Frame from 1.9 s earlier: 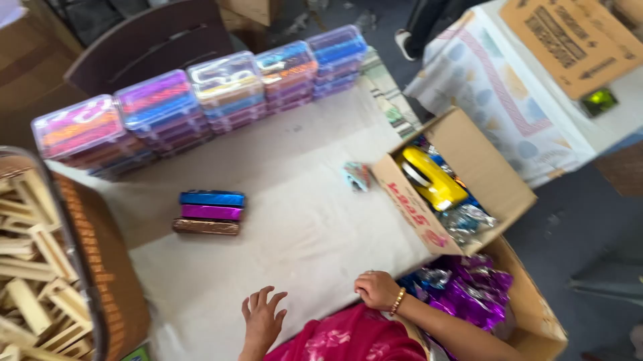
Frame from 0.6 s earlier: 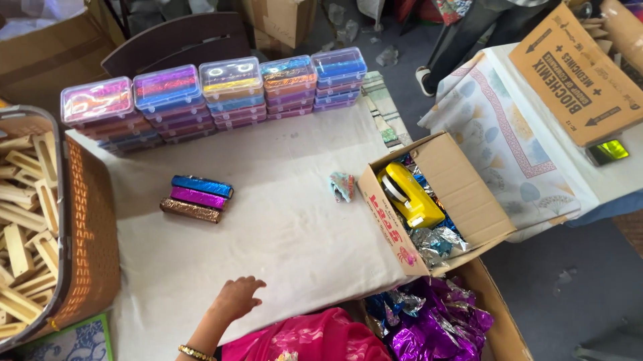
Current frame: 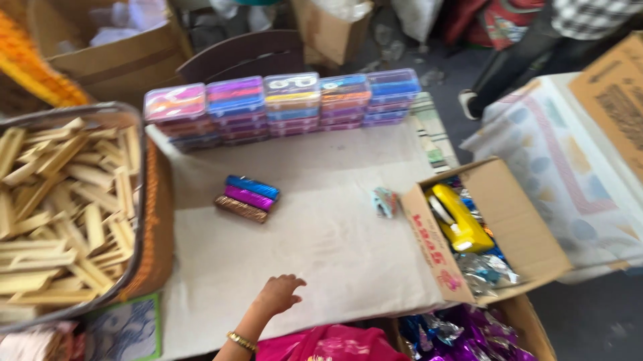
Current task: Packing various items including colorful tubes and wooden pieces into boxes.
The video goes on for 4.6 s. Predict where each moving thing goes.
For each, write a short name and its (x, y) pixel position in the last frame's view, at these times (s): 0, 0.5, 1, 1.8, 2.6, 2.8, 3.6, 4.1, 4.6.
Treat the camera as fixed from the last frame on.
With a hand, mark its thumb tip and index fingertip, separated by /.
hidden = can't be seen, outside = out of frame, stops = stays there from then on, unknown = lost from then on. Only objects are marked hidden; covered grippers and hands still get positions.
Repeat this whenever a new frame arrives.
clear hinged plastic box: hidden (393, 229) (308, 233) (320, 236) (325, 229) (322, 227) (319, 228) (327, 237) (324, 238)
light blue floral cloth: (384, 202) (384, 202) (384, 202) (384, 202) (384, 202) (384, 202) (385, 192) (292, 228) (304, 211)
left hand: (298, 299)/(302, 284) (289, 276)/(289, 264) (293, 271)/(281, 246) (308, 264)/(293, 222) (312, 267)/(292, 223) (309, 270)/(290, 226) (323, 278)/(298, 235) (324, 279)/(307, 238) (325, 282)/(306, 240)

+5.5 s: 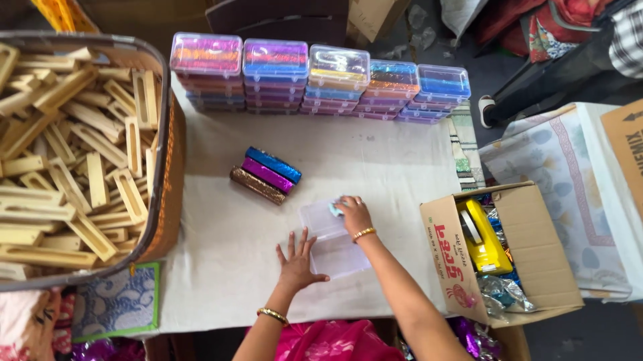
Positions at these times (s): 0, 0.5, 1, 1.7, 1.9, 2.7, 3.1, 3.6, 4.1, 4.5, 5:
light blue floral cloth: (337, 208) (345, 214) (359, 228) (323, 249) (345, 234) (324, 247) (348, 256) (391, 233) (366, 256) (377, 227) (360, 238)
left hand: (329, 282)/(314, 235) (327, 285)/(314, 238) (330, 283)/(319, 236) (331, 283)/(318, 238) (331, 283)/(315, 239) (332, 283)/(317, 238) (335, 283)/(320, 238) (344, 290)/(345, 255) (352, 251)/(364, 244) (351, 258)/(354, 251) (346, 272)/(351, 240)
right hand: (343, 212)/(333, 206) (347, 218)/(339, 214) (365, 234)/(360, 224) (330, 248)/(326, 245) (340, 242)/(339, 242) (329, 248)/(326, 245) (346, 256)/(343, 254) (386, 239)/(390, 225) (359, 258)/(363, 241) (365, 230)/(365, 218) (354, 237)/(349, 226)

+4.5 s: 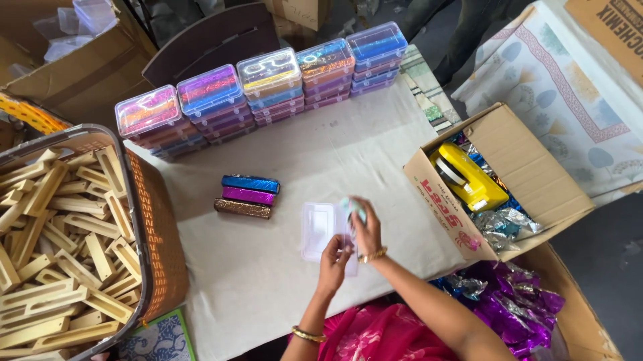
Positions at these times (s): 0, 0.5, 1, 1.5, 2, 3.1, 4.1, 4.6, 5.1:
clear hinged plastic box: (330, 235) (324, 237) (314, 223) (319, 239) (316, 240) (314, 234) (325, 224) (329, 237) (330, 233)
light blue floral cloth: (353, 209) (337, 224) (337, 236) (343, 215) (341, 202) (330, 199) (361, 180) (322, 200) (337, 199)
left hand: (347, 246)/(348, 238) (346, 261)/(341, 229) (345, 260)/(339, 234) (336, 255)/(340, 244) (314, 245)/(320, 248) (291, 243)/(298, 240) (311, 232)/(282, 232) (335, 258)/(322, 239) (338, 260)/(324, 238)
right hand: (349, 215)/(346, 204) (338, 227)/(330, 218) (339, 233)/(336, 227) (337, 213)/(338, 206) (336, 203)/(333, 201) (328, 200)/(323, 185) (366, 189)/(360, 175) (321, 225)/(306, 214) (331, 215)/(319, 204)

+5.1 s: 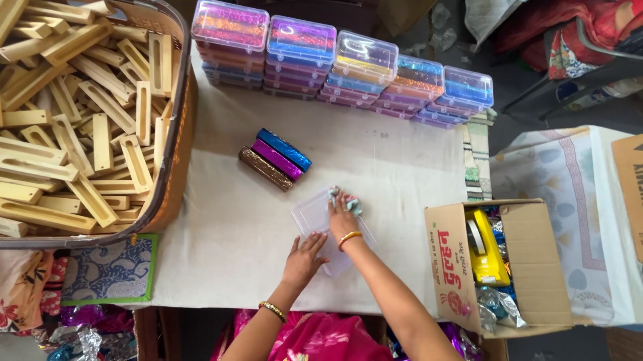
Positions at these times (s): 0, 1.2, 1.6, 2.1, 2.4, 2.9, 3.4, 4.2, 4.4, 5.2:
clear hinged plastic box: (330, 233) (333, 223) (343, 216) stops
light blue floral cloth: (346, 203) (402, 199) stops
bronze foil-wrapped tube: (265, 169) (265, 169) (265, 169) (265, 169) (258, 163) (255, 163) (250, 186) (265, 223) (276, 226) (333, 226)
left hand: (327, 262)/(325, 236) (328, 237)/(326, 212) (321, 263)/(325, 239) (265, 204)/(265, 194) (255, 193)/(257, 184) (249, 183)/(257, 176) (252, 200)/(254, 192) (255, 225)/(263, 219) (264, 226)/(274, 219) (308, 237)/(303, 223)
right hand: (333, 215)/(327, 199) (352, 227)/(354, 209) (358, 225)/(374, 208) (274, 184)/(273, 172) (265, 175)/(269, 162) (264, 175)/(267, 166) (260, 197)/(262, 186) (271, 230)/(273, 219) (281, 232)/(283, 222) (341, 232)/(338, 221)

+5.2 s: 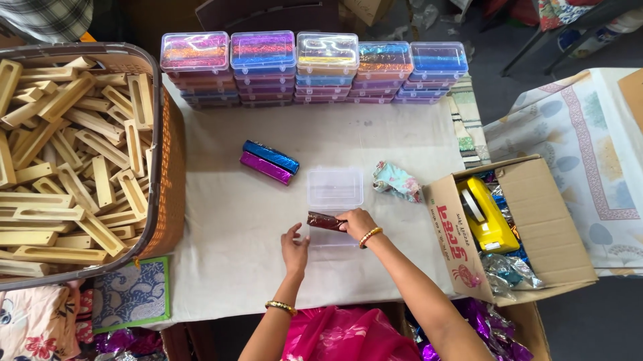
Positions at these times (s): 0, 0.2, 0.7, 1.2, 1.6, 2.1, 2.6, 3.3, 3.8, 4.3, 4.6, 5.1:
bronze foil-wrapped tube: (331, 222) (331, 225) (332, 238) (338, 240) stops
magenta foil-wrapped tube: (265, 167) (265, 167) (265, 167) (265, 167) (261, 166) (262, 164) (263, 166) (263, 201) (267, 226) (284, 235) (313, 223) (330, 226)
left hand: (308, 236)/(302, 223) (313, 240)/(308, 227) (310, 239)/(308, 227) (293, 231)/(292, 225) (262, 212)/(267, 208) (258, 194)/(262, 189) (257, 189)/(263, 186) (261, 212)/(263, 208) (269, 229)/(268, 224) (285, 239)/(285, 231) (314, 229)/(312, 220) (311, 241)/(297, 226)
right hand: (340, 226)/(336, 216) (342, 229)/(336, 220) (341, 241)/(335, 234) (327, 219)/(323, 208) (277, 181)/(271, 173) (275, 170)/(273, 160) (276, 173)/(275, 169) (271, 214)/(273, 203) (278, 239)/(277, 225) (296, 238)/(297, 231) (327, 227)/(320, 214) (342, 227)/(336, 219)

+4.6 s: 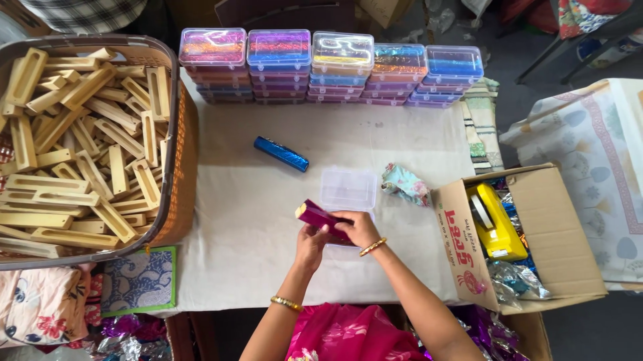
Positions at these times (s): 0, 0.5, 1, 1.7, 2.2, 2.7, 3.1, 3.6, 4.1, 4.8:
bronze foil-wrapped tube: (344, 240) (344, 240) (344, 240) (347, 238) (349, 237) (348, 238) (346, 237) (345, 237) (345, 238) (317, 226)
magenta foil-wrapped tube: (323, 221) (339, 225) (341, 230) (345, 225) (346, 222) (343, 224) (342, 224) (341, 225) (341, 224) (358, 227)
left hand: (323, 226)/(321, 218) (320, 239)/(306, 223) (322, 245)/(307, 224) (323, 243)/(317, 228) (334, 251)/(340, 232) (332, 252)/(339, 233) (329, 252)/(339, 232) (322, 254)/(338, 232) (325, 255)/(338, 231) (274, 200)/(274, 190)
right hand: (336, 225)/(330, 212) (351, 227)/(345, 218) (350, 228)/(344, 222) (352, 222)/(346, 217) (355, 220)/(349, 214) (346, 230)/(348, 220) (347, 235)/(347, 214) (346, 231)/(347, 222) (348, 229)/(347, 217) (288, 157)/(285, 144)

